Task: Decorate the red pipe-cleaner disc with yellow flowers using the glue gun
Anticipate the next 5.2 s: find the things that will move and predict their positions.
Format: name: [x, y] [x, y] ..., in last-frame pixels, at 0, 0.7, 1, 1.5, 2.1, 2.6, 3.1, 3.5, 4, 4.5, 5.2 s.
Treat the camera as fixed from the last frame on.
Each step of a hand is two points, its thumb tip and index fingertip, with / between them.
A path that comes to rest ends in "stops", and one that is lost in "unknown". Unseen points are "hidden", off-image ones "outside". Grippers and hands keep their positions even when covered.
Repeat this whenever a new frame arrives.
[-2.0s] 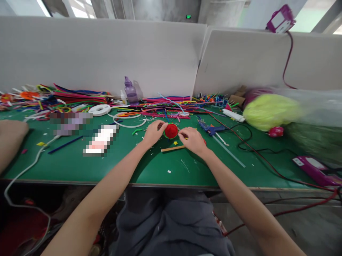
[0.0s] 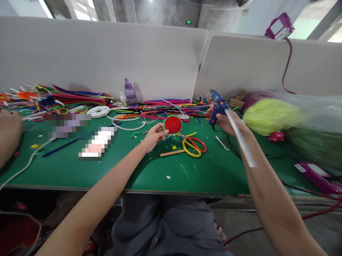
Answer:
red pipe-cleaner disc with green rim: [173, 125] [173, 126] [169, 123] [169, 123] [169, 124] [169, 124] [169, 124] [169, 123] [168, 122] [168, 122] [164, 118]
blue hot glue gun: [217, 106] [208, 120] [205, 123] [203, 126] [200, 128] [198, 129] [197, 130] [197, 129] [197, 130] [198, 128] [209, 121]
left hand: [170, 131]/[166, 129] [168, 128]/[165, 128] [165, 124]/[161, 126] [166, 125]/[161, 127] [166, 125]/[162, 127] [166, 125]/[162, 127] [166, 125]/[162, 127] [165, 125]/[161, 127] [165, 123]/[160, 127] [165, 124]/[162, 124] [160, 120]/[155, 123]
right hand: [215, 116]/[209, 109] [213, 122]/[199, 127] [212, 124]/[197, 131] [209, 127]/[196, 133] [206, 133]/[196, 138] [204, 135]/[195, 139] [204, 135]/[198, 140] [204, 136]/[198, 141] [203, 135]/[195, 139] [204, 134]/[195, 137] [208, 129]/[207, 127]

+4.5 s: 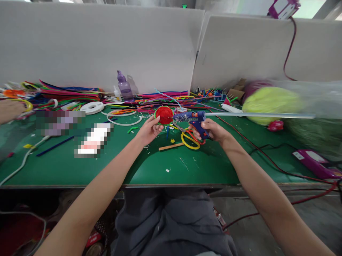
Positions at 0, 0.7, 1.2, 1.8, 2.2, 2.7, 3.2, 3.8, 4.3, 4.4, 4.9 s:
blue hot glue gun: [195, 119] [207, 113] [206, 128] [208, 130] stops
small yellow flower: [172, 141] [172, 141] [172, 141] [171, 141] [172, 142] [175, 134] [170, 135] hidden hidden hidden [178, 129]
left hand: [162, 117]/[159, 117] [156, 114]/[151, 117] [157, 114]/[152, 116] [160, 117]/[155, 118] [160, 116]/[155, 119] [162, 119]/[157, 121] stops
right hand: [202, 126]/[193, 130] [206, 121]/[205, 119] [213, 131]/[205, 126] [172, 143]/[170, 143] [172, 141]/[173, 143] [179, 135]/[176, 136] [180, 133]/[178, 134] [176, 139]/[173, 142] [174, 137]/[173, 141] [175, 136]/[174, 140] [178, 130]/[176, 131]

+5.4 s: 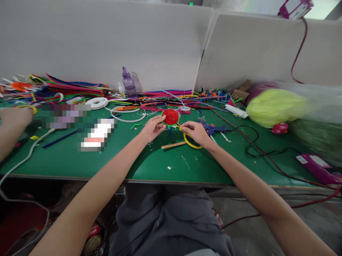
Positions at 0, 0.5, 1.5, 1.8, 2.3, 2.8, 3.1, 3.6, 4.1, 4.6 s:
red pipe-cleaner disc with green rim: [171, 117] [176, 120] [177, 122] [178, 123] [178, 122] [181, 123] [179, 125] [178, 126] [176, 120] [178, 121]
left hand: [167, 117]/[162, 119] [173, 122]/[167, 123] [175, 125]/[173, 125] [175, 126]/[173, 125] [177, 129]/[176, 127] [174, 122]/[173, 116] [175, 125]/[174, 124] [175, 125]/[174, 121] [171, 120]/[169, 118] [174, 123]/[170, 120]
right hand: [182, 128]/[180, 128] [181, 126]/[183, 127] [181, 127]/[184, 115] [180, 128]/[184, 115] [181, 127]/[188, 109] [182, 126]/[189, 107] [182, 129]/[186, 109] [182, 129]/[186, 108] [183, 123]/[184, 117] [186, 122]/[188, 116]

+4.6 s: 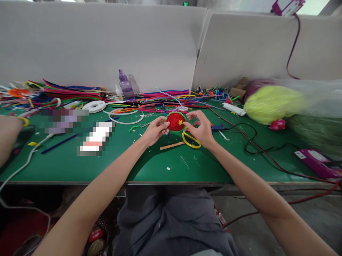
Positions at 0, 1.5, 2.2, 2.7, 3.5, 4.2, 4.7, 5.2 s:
right hand: [184, 123]/[185, 116] [183, 122]/[187, 119] [183, 125]/[183, 124] [184, 124]/[184, 125] [183, 123]/[184, 118] [183, 123]/[185, 121] [186, 119]/[186, 120] [183, 121]/[185, 124]

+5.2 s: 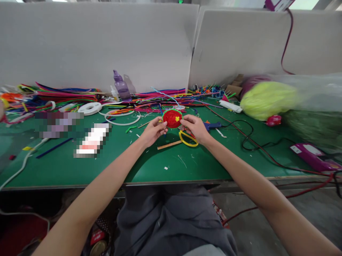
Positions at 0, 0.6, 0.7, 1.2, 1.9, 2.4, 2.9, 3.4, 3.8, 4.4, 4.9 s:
red pipe-cleaner disc with green rim: [173, 119] [175, 118] [174, 117] [169, 131] stops
small yellow flower: [177, 119] [179, 116] [179, 115] [171, 128] stops
yellow pipe cleaner: hidden [161, 122] [161, 122] [162, 123] [162, 123] [174, 126] [159, 117] [166, 112] [167, 105] [178, 117] [197, 118]
thin wooden stick: [144, 124] [144, 124] [144, 124] [144, 124] [144, 124] [144, 124] [144, 124] [144, 124] [144, 124] [151, 111] [163, 117]
left hand: [169, 123]/[165, 122] [158, 113]/[158, 112] [155, 112]/[155, 112] [166, 125]/[166, 127] [157, 121]/[159, 121] [159, 122]/[162, 123] [152, 114]/[153, 114] [150, 93]/[153, 91] [149, 114]/[149, 108] [150, 119]/[149, 119] [166, 125]/[167, 123]
right hand: [179, 121]/[182, 123] [183, 118]/[183, 121] [182, 118]/[183, 121] [181, 125]/[178, 124] [216, 124]/[209, 121] [217, 124]/[212, 123] [218, 117]/[216, 113] [176, 99]/[173, 82] [170, 107]/[164, 103] [170, 117]/[168, 119] [170, 120]/[166, 120]

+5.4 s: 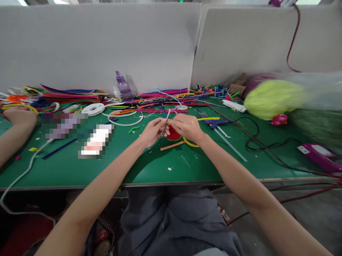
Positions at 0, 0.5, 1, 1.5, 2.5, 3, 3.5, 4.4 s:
yellow pipe cleaner: [199, 119] [198, 119] [198, 120] [198, 122] [190, 121] [186, 121] [179, 128] [170, 126]
thin wooden stick: [167, 117] [158, 113] [169, 118] [170, 120] [168, 119] [167, 119] [172, 131] [166, 122]
left hand: [169, 120]/[166, 125] [157, 113]/[157, 119] [168, 123]/[170, 123] [169, 123]/[165, 127] [170, 129]/[166, 132] [165, 121]/[163, 125] [171, 131]/[167, 134] [166, 122]/[164, 124]

